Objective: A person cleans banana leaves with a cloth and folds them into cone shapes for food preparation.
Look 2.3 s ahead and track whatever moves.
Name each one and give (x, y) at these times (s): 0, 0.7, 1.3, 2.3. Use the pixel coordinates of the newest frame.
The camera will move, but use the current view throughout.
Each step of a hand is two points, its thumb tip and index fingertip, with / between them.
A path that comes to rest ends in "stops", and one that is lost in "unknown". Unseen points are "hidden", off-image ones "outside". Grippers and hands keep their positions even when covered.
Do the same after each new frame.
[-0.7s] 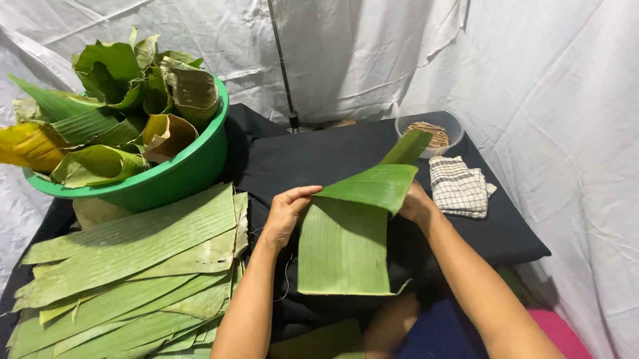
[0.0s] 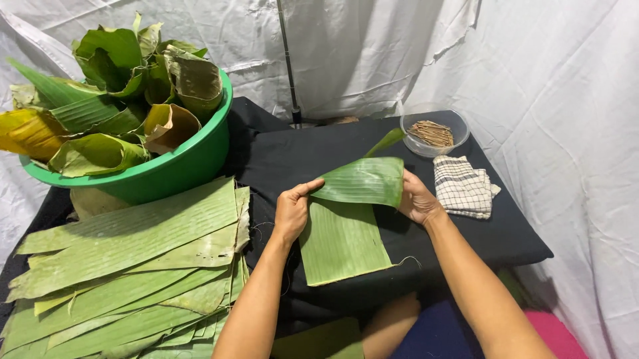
green banana leaf strip: (349, 211) (350, 214) (350, 213) (371, 221)
left hand: (307, 198)/(326, 181) (322, 194)/(317, 166) (323, 202)/(325, 189) (326, 200)/(326, 186)
right hand: (393, 182)/(386, 164) (381, 183)/(380, 167) (376, 185)/(386, 160) (385, 205)/(382, 186)

